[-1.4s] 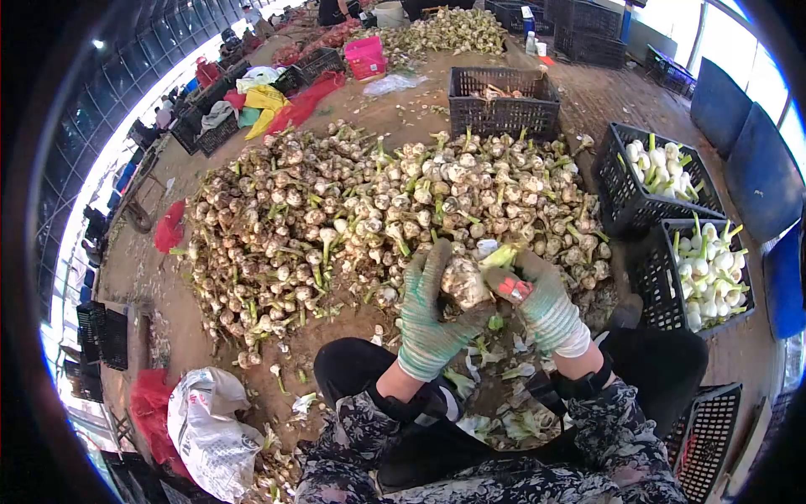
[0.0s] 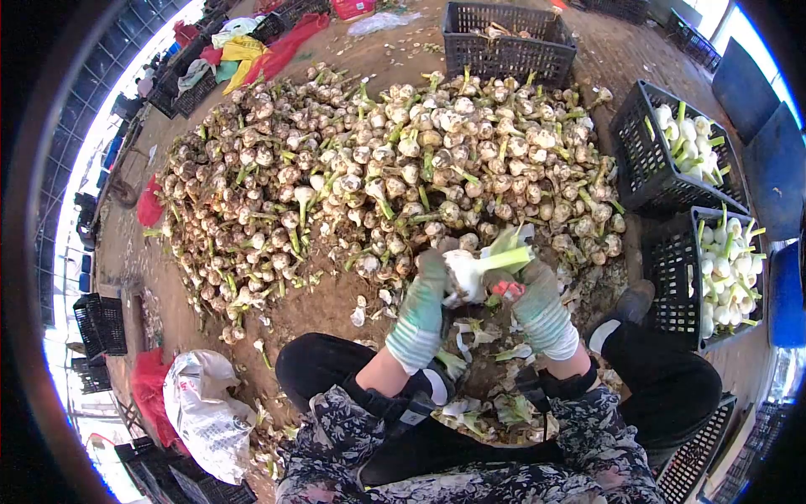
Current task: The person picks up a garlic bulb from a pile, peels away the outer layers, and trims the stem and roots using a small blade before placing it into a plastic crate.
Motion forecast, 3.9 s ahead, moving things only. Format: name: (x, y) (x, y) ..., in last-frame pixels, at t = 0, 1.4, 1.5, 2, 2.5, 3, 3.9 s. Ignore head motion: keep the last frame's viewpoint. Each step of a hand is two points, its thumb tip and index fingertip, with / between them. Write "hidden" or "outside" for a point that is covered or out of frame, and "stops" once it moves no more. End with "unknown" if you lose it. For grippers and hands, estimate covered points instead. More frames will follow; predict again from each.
garlic bulb with short green stem: (463, 275) (474, 296) (471, 289) (477, 277) (482, 306) (450, 294) (458, 335)
small red-handled blade: (506, 290) (544, 274) (521, 304) (514, 298) (552, 274) (491, 309) (489, 283)
left hand: (438, 254)/(460, 252) (481, 328)/(478, 270) (481, 322)/(475, 267) (475, 305)/(467, 255) (459, 319)/(480, 252) (441, 269)/(438, 236) (483, 329)/(470, 269)
right hand: (500, 277)/(494, 255) (514, 279)/(508, 268) (508, 290)/(509, 274) (496, 288)/(507, 258) (542, 273)/(524, 250) (474, 297)/(482, 266) (474, 281)/(471, 270)

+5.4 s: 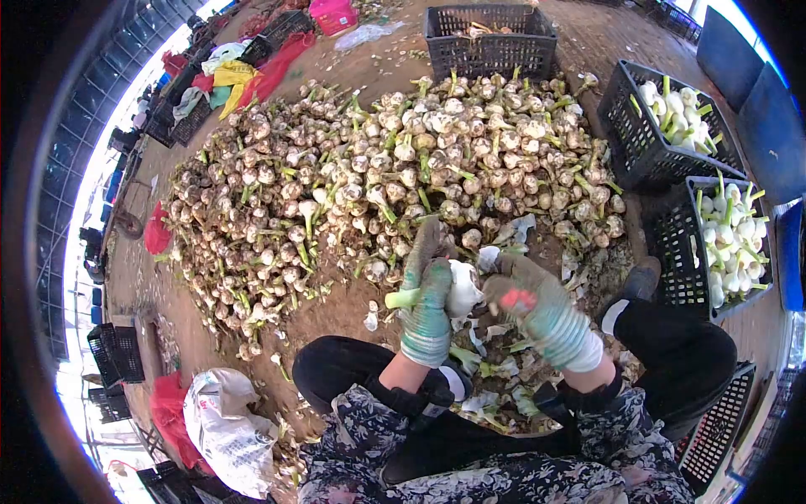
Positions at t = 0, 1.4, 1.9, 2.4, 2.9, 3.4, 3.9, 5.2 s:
garlic bulb with short green stem: (458, 289) (504, 309) (666, 233) (624, 168) (468, 191) (562, 159) hidden hidden
small red-handled blade: (515, 299) (614, 293) (692, 229) (647, 157) (506, 181) (483, 230) (469, 258) (491, 229)
left hand: (448, 263)/(437, 230) (477, 268)/(499, 250) (421, 245)/(442, 232) (447, 213)/(452, 205) (461, 209)/(452, 181) (466, 216)/(446, 187) (403, 205)/(395, 198) (460, 246)/(429, 194)
right hand: (488, 292)/(488, 266) (579, 302)/(585, 254) (681, 224)/(669, 217) (642, 144)/(621, 151) (503, 168)/(474, 174) (597, 152)/(574, 144) (472, 255)/(482, 245) (476, 220)/(475, 209)

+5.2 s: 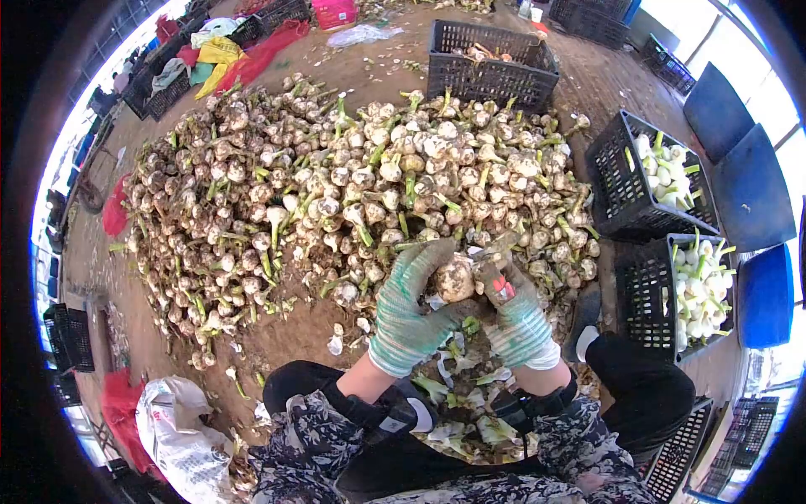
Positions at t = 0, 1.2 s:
small red-handled blade: (500, 285) (535, 299)
garlic bulb with long green stem: (453, 278) (477, 296)
left hand: (473, 305)/(448, 247) (471, 294)/(465, 258)
right hand: (490, 277)/(482, 260) (525, 291)/(521, 277)

